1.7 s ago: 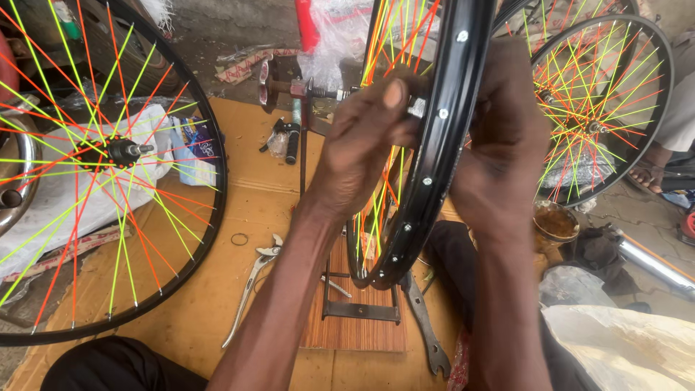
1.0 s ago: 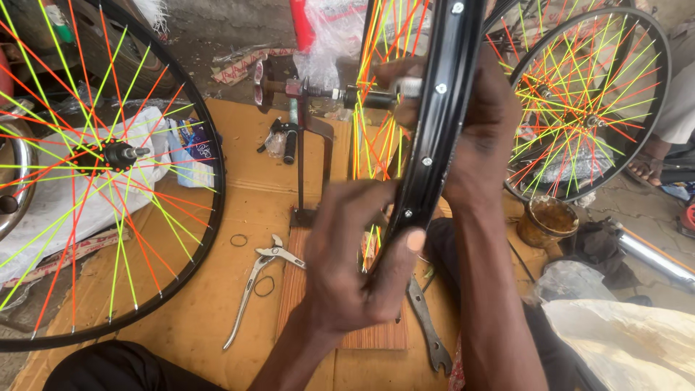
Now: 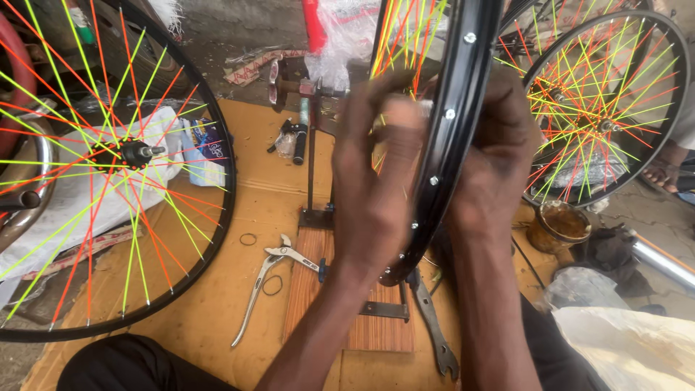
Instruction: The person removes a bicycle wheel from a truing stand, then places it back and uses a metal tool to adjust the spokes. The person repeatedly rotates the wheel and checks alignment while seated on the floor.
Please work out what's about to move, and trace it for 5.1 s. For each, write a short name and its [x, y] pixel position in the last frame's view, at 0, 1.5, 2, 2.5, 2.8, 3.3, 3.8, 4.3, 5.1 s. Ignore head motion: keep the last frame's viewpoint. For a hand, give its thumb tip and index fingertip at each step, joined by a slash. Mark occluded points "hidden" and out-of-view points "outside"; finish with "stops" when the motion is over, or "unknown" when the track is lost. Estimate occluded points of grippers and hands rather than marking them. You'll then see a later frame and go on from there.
black bicycle wheel with neon spokes: [437, 130] [433, 138] [433, 140] [429, 124] [438, 109] [436, 118] [437, 129] [434, 123] [426, 137]
round metal spoke wrench: [426, 108] [425, 120] [421, 119] [480, 126] [416, 131] [417, 115] [480, 101] [529, 89] hidden
left hand: [424, 121]/[420, 82] [394, 96]/[438, 115] [355, 99]/[417, 108] [416, 225]/[400, 181] [434, 185]/[395, 126] [425, 166]/[409, 103] [416, 90]/[450, 94] [433, 189]/[436, 149] [336, 239]/[358, 230]
right hand: [428, 116]/[449, 100] [408, 149]/[445, 96] [406, 130]/[447, 107] [453, 139]/[481, 117] [451, 120]/[430, 123] [441, 133]/[458, 115] [436, 143]/[454, 89] [512, 89]/[528, 67] [485, 77]/[493, 52]

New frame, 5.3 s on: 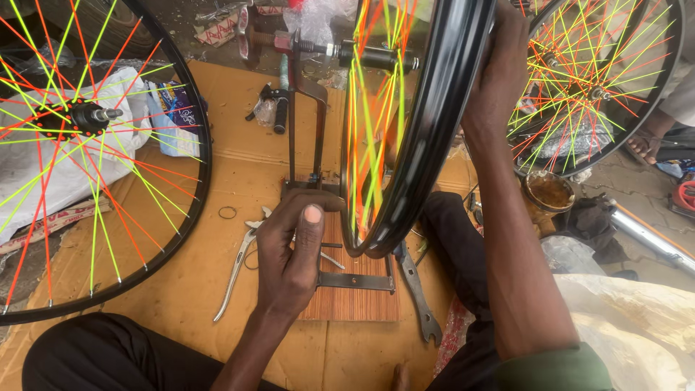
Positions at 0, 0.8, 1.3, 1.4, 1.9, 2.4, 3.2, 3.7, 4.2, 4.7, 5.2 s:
round metal spoke wrench: hidden hidden hidden hidden hidden hidden hidden [494, 80] [430, 161] [423, 133] [416, 102]
left hand: [315, 209]/[338, 206] [349, 241]/[349, 235] [357, 240]/[361, 229] [365, 240]/[367, 227] [400, 228]/[377, 221] [395, 238]/[372, 241] [402, 215]/[385, 221] [381, 239]/[366, 242] [375, 233]/[369, 233] [377, 237]/[363, 195] [381, 227]/[371, 235]
right hand: [472, 39]/[488, 13] [464, 42]/[495, 15] [464, 41]/[495, 17] [463, 46]/[496, 20] [463, 41]/[496, 22] [464, 50]/[509, 16] [465, 42]/[492, 23] [476, 92]/[499, 68] [410, 184]/[435, 140] [438, 101]/[408, 79] [373, 87]/[434, 68]

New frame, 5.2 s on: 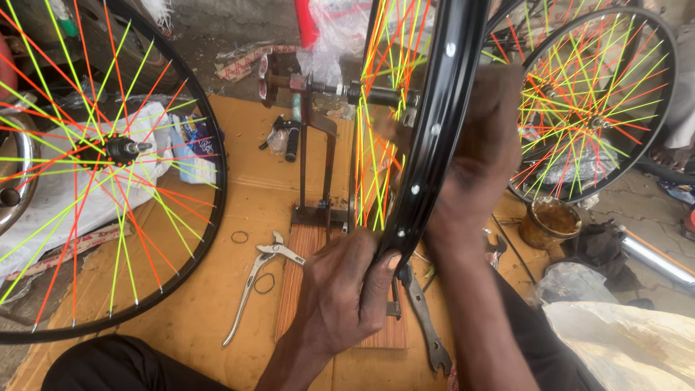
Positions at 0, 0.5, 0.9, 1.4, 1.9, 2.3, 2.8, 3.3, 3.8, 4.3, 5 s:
round metal spoke wrench: [421, 136] [413, 104] [415, 101] [420, 96] [425, 90] [483, 93] hidden hidden hidden hidden hidden
left hand: [391, 252]/[382, 260] [396, 251]/[385, 260] [400, 253]/[385, 222] [397, 254]/[388, 254] [398, 252]/[384, 265] [407, 245]/[388, 216] [400, 248]/[387, 260] [401, 250]/[388, 259] [423, 234]/[397, 230] [407, 243]/[392, 252] [411, 241]/[390, 255]
right hand: [382, 125]/[437, 109] [438, 121]/[448, 113] [432, 122]/[447, 92] [421, 116]/[447, 90] [419, 115]/[451, 114] [443, 125]/[476, 106] [419, 121]/[415, 101] [396, 102]/[458, 138] [443, 127]/[471, 101] [450, 94]/[426, 79] [432, 119]/[468, 120]

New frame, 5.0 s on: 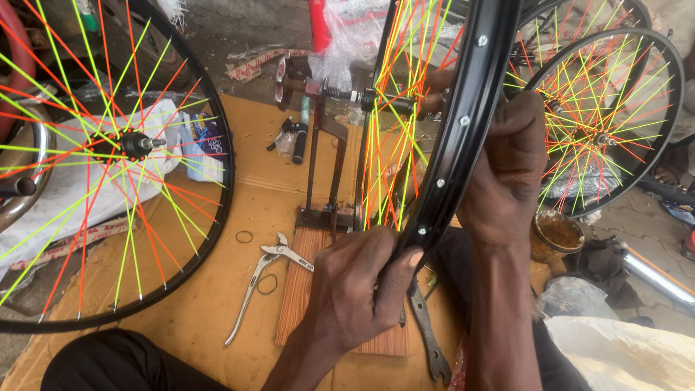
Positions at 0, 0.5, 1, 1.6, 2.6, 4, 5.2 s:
round metal spoke wrench: hidden [498, 110] [472, 111] [442, 112] hidden [445, 113] hidden
left hand: [412, 251]/[391, 263] [425, 243]/[404, 220] [416, 247]/[394, 261] [419, 249]/[402, 261] [417, 247]/[415, 216] [420, 248]/[419, 212] [432, 190]/[432, 134]
right hand: [439, 134]/[474, 137] [450, 135]/[495, 116] [454, 125]/[441, 99] [445, 144]/[481, 145] [483, 118]/[450, 96] [451, 145]/[431, 102] [481, 86]/[499, 82]

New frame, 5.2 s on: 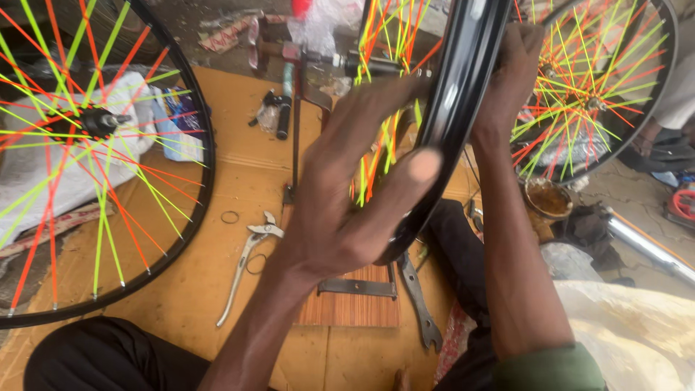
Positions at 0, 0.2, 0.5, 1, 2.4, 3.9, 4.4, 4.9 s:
black bicycle wheel with neon spokes: [426, 103] [415, 120] [411, 121] [412, 128] [417, 120] [420, 119] [420, 120] [414, 126]
left hand: [419, 160]/[418, 97] [347, 203]/[372, 209] [318, 196]/[343, 214] [367, 202]/[370, 205] [402, 236]/[377, 233] [320, 189]/[312, 239] [280, 182]/[307, 232] [368, 179]/[361, 121]
right hand: [471, 47]/[489, 43] [472, 45]/[488, 29] [483, 42]/[492, 38] [498, 40]/[496, 32] [485, 50]/[487, 51] [473, 61]/[497, 49] [477, 60]/[499, 44] [488, 55]/[489, 49]

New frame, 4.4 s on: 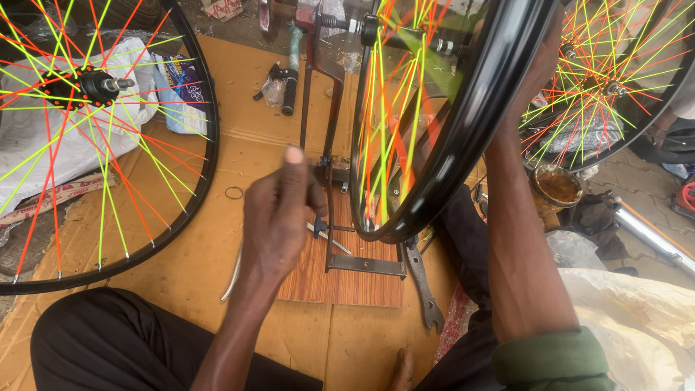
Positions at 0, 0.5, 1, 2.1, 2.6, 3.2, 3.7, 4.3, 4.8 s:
black bicycle wheel with neon spokes: [440, 92] [443, 92] [449, 89] [446, 89] [452, 66] [422, 85] [400, 85] [400, 80] [423, 67]
left hand: [291, 154]/[316, 207] [395, 148]/[383, 87] [438, 148]/[409, 46] [447, 162]/[409, 147] [440, 184]/[414, 186] [365, 224]/[356, 185] [358, 237]/[351, 222] [358, 236]/[356, 228] [380, 225]/[375, 199]
right hand: [499, 31]/[522, 14] [511, 25]/[511, 20] [503, 29]/[514, 23] [491, 33]/[512, 28] [491, 29]/[497, 24] [408, 212]/[427, 192] [410, 218]/[431, 188] [400, 210]/[426, 175] [463, 48]/[427, 42]

